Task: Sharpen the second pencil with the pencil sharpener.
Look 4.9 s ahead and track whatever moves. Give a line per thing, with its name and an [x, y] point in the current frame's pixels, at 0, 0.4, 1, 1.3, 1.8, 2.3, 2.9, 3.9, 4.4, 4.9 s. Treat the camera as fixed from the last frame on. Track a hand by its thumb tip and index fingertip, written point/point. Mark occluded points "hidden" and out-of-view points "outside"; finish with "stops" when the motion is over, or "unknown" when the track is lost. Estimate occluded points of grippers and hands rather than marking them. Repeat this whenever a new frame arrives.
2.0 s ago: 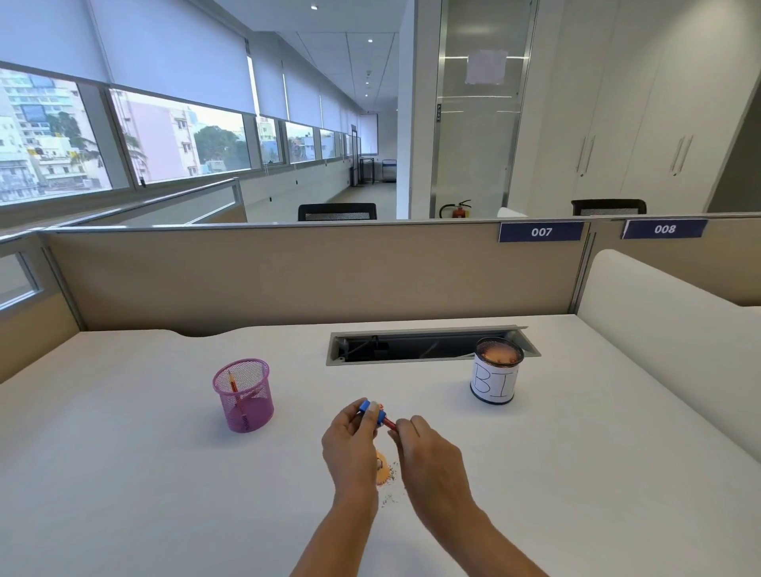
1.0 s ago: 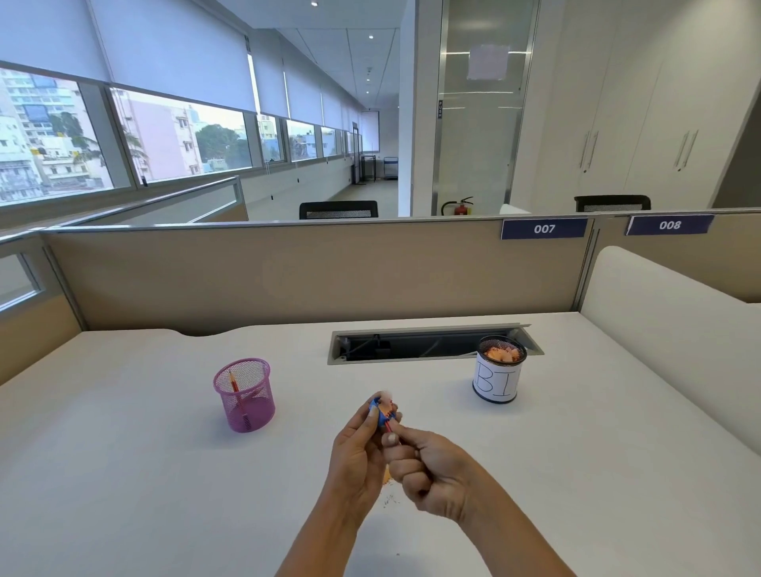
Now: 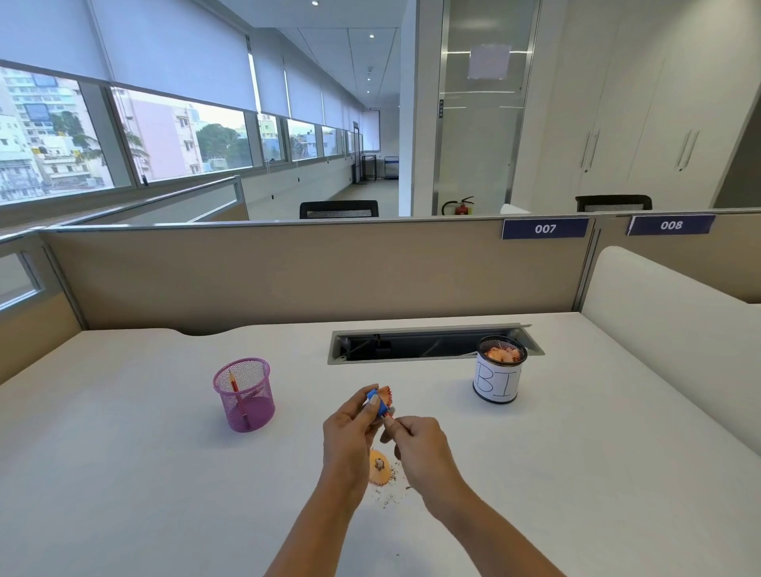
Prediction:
blue pencil sharpener: [378, 402] [377, 405] [362, 412] [358, 413] [368, 402] [367, 406] [357, 406] [375, 400] [363, 400] [362, 394]
red pencil with black end: [389, 420] [387, 427] [381, 421] [371, 423] [378, 417] [386, 433] [369, 417] [382, 422] [374, 423] [382, 406]
left hand: [374, 401]/[378, 385] [369, 405]/[382, 390] [362, 398]/[356, 400] [353, 397]/[353, 393] [358, 388]/[365, 378] [357, 390]/[367, 383] [358, 391]/[350, 392] [364, 388]/[378, 380] [352, 387]/[372, 382] [361, 382]/[354, 377]
right hand: [389, 410]/[383, 440] [381, 413]/[377, 430] [380, 473]/[382, 449] [380, 495]/[376, 460] [374, 406]/[363, 432] [365, 422]/[369, 427] [363, 458]/[369, 447] [377, 405]/[371, 424] [368, 404]/[353, 419] [379, 396]/[383, 417]

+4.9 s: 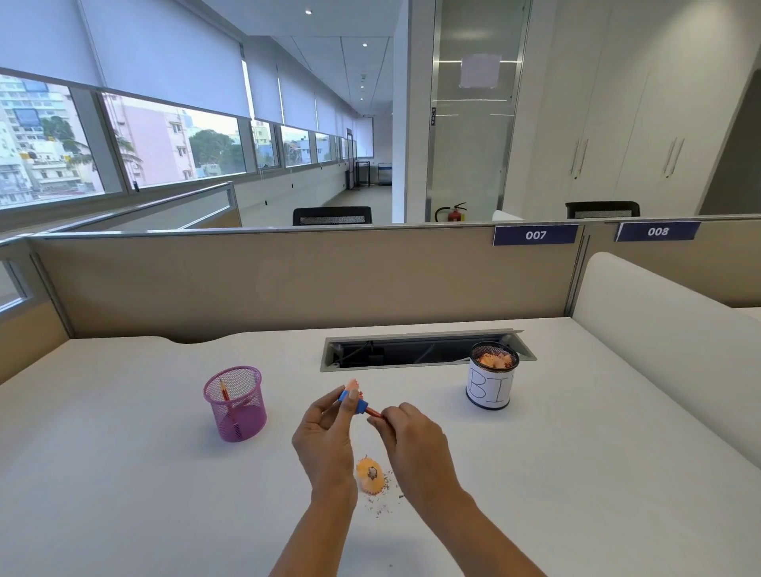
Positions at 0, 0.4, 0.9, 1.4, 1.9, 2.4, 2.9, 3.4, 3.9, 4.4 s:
blue pencil sharpener: [354, 402] [361, 396] [361, 396] [354, 398] [359, 398] [365, 394] [366, 390] [353, 394] [367, 391] [366, 394]
left hand: [353, 390]/[346, 385] [353, 383]/[357, 370] [348, 382]/[370, 381] [356, 386]/[349, 381] [354, 383]/[356, 378] [354, 385]/[364, 370] [355, 376]/[373, 369] [349, 382]/[347, 377] [351, 379]/[363, 366] [354, 382]/[377, 379]
right hand: [371, 404]/[375, 425] [368, 399]/[368, 431] [366, 399]/[368, 428] [369, 405]/[370, 410] [365, 401]/[371, 419] [370, 398]/[376, 431] [371, 391]/[367, 410] [362, 439]/[368, 424] [373, 394]/[364, 419] [374, 400]/[367, 415]

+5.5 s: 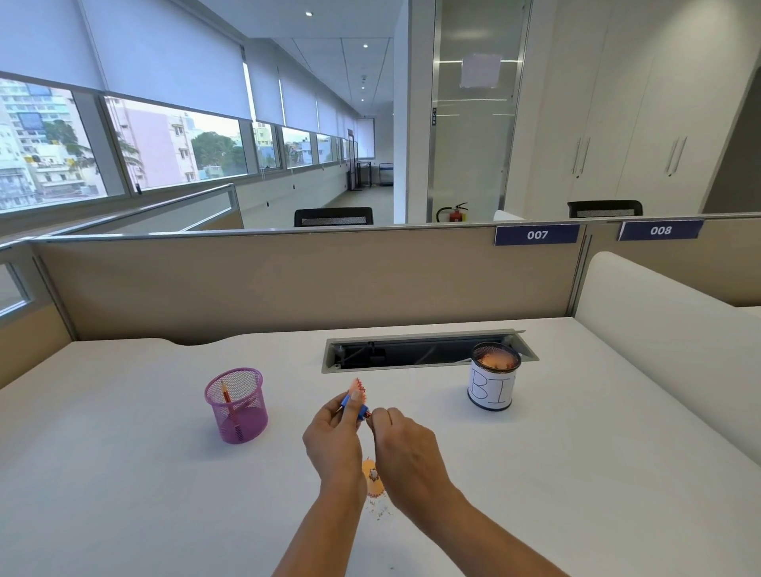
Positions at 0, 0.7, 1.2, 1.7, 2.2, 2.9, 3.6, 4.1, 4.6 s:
blue pencil sharpener: [356, 408] [371, 395] [372, 398] [376, 411] [377, 417] [377, 405] [377, 417] [377, 421] [366, 415]
red pencil with black end: [369, 415] [378, 409] [383, 419] [385, 422] [385, 435] [385, 429] [386, 432] [384, 438] [391, 456]
left hand: [355, 388]/[350, 390] [361, 385]/[374, 374] [363, 388]/[377, 381] [367, 403]/[375, 391] [368, 409]/[382, 401] [371, 390]/[386, 390] [366, 410]/[377, 397] [366, 412]/[381, 404] [356, 410]/[369, 399]
right hand: [362, 478]/[366, 451] [377, 402]/[371, 421] [376, 410]/[371, 419] [384, 416]/[380, 443] [382, 427]/[379, 443] [382, 418]/[371, 425] [383, 423]/[382, 452] [383, 431]/[378, 445] [391, 449]/[385, 466]

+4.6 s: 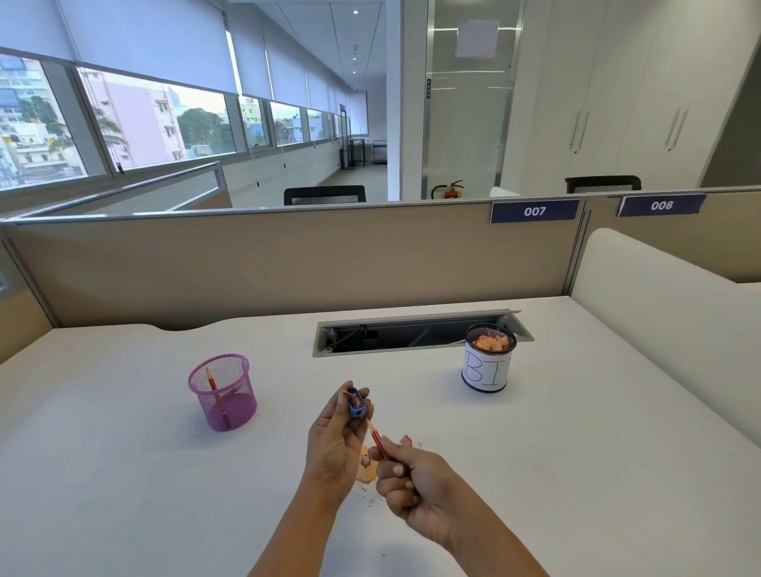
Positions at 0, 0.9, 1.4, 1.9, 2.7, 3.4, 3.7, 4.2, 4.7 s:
blue pencil sharpener: [356, 402] [344, 468] [339, 465] [353, 421] [367, 412] [364, 404] stops
red pencil with black end: [380, 445] [405, 451] [408, 448] [396, 452] [380, 429] [383, 418] [382, 413] [383, 427] [379, 412]
left hand: [345, 396]/[359, 386] [352, 476]/[355, 455] [350, 473]/[349, 453] [346, 421]/[351, 404] [359, 411]/[369, 393] [366, 399]/[361, 385] [362, 398]/[369, 382] [359, 390]/[368, 375] [359, 393]/[362, 380]
right hand: [381, 437]/[374, 456] [390, 445]/[390, 436] [395, 440]/[395, 429] [384, 440]/[380, 433] [378, 420]/[373, 456] [382, 425]/[384, 440] [379, 409]/[386, 442] [372, 406]/[366, 427] [371, 430]/[373, 441]

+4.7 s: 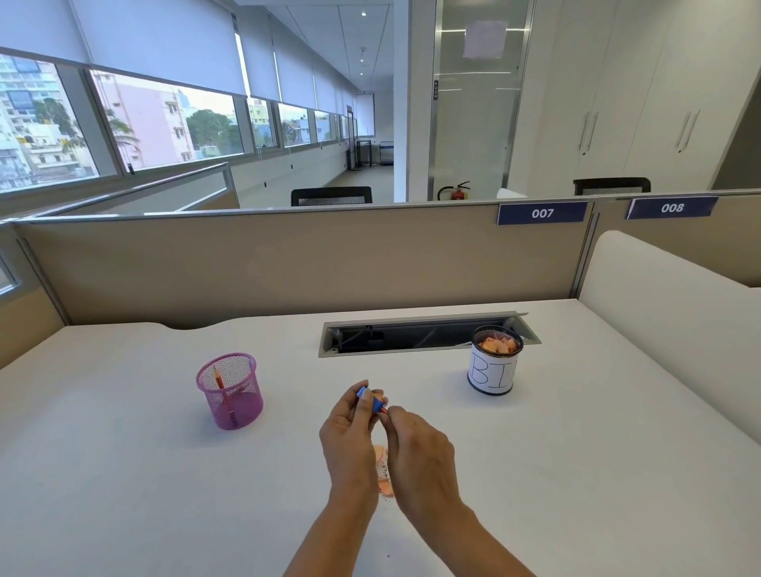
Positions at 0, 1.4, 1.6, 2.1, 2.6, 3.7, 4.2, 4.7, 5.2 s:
blue pencil sharpener: [371, 400] [365, 407] [366, 402] [367, 400] [371, 409] [369, 411] [371, 410] [341, 425] [334, 467]
red pencil with black end: [385, 413] [380, 418] [379, 415] [376, 416] [384, 434] [379, 427] [383, 436] [380, 447] [381, 450]
left hand: [365, 394]/[369, 380] [363, 401]/[362, 390] [359, 400]/[363, 383] [358, 398]/[374, 383] [372, 404]/[375, 381] [360, 407]/[374, 395] [371, 416]/[375, 394] [342, 429]/[341, 410] [344, 478]/[341, 452]
right hand: [377, 431]/[379, 442] [373, 441]/[382, 456] [378, 406]/[383, 436] [376, 412]/[371, 435] [380, 421]/[375, 436] [377, 428]/[368, 447] [378, 423]/[374, 437] [385, 449]/[369, 465] [382, 458]/[367, 457]

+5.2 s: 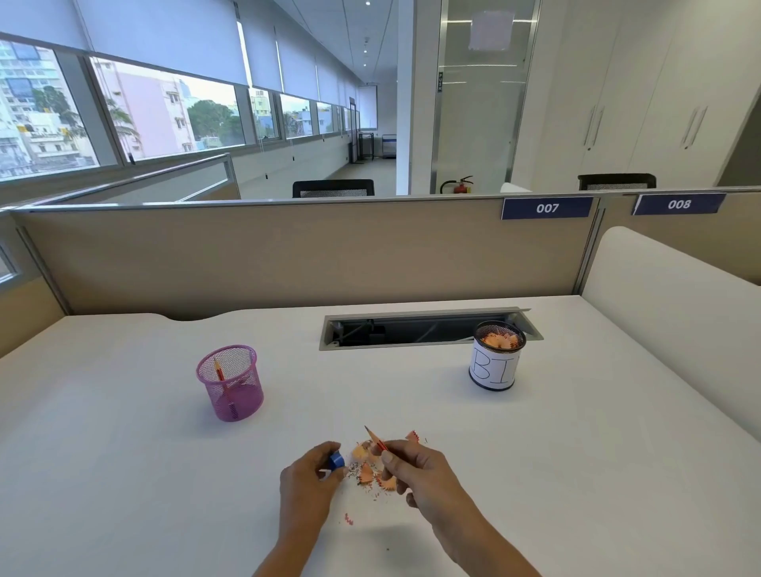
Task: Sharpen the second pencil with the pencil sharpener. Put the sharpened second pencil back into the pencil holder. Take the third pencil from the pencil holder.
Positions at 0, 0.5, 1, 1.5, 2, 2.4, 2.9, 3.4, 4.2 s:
blue pencil sharpener: [334, 460] [331, 469] [273, 459] [276, 458] [278, 458] [279, 459] [278, 459] [286, 459] [363, 418]
red pencil with black end: [382, 444] [382, 450] [324, 420] [227, 357] [232, 376] [237, 395] stops
red pencil with black end: hidden hidden hidden hidden hidden [228, 378] [235, 344] [371, 409] [399, 473]
left hand: [344, 471]/[341, 446] [336, 482]/[339, 459] [283, 472]/[276, 456] [287, 467]/[279, 452] [291, 464]/[282, 451] [293, 463]/[282, 449] [286, 465]/[282, 447] [296, 459]/[293, 438] [358, 416]/[364, 406]
right hand: [383, 453]/[368, 452] [384, 457]/[371, 459] [315, 408]/[314, 401] [231, 348]/[229, 348] [232, 375]/[232, 363] [233, 369]/[228, 369] [247, 335]/[239, 335] [378, 411]/[377, 400] [381, 446]/[400, 415]

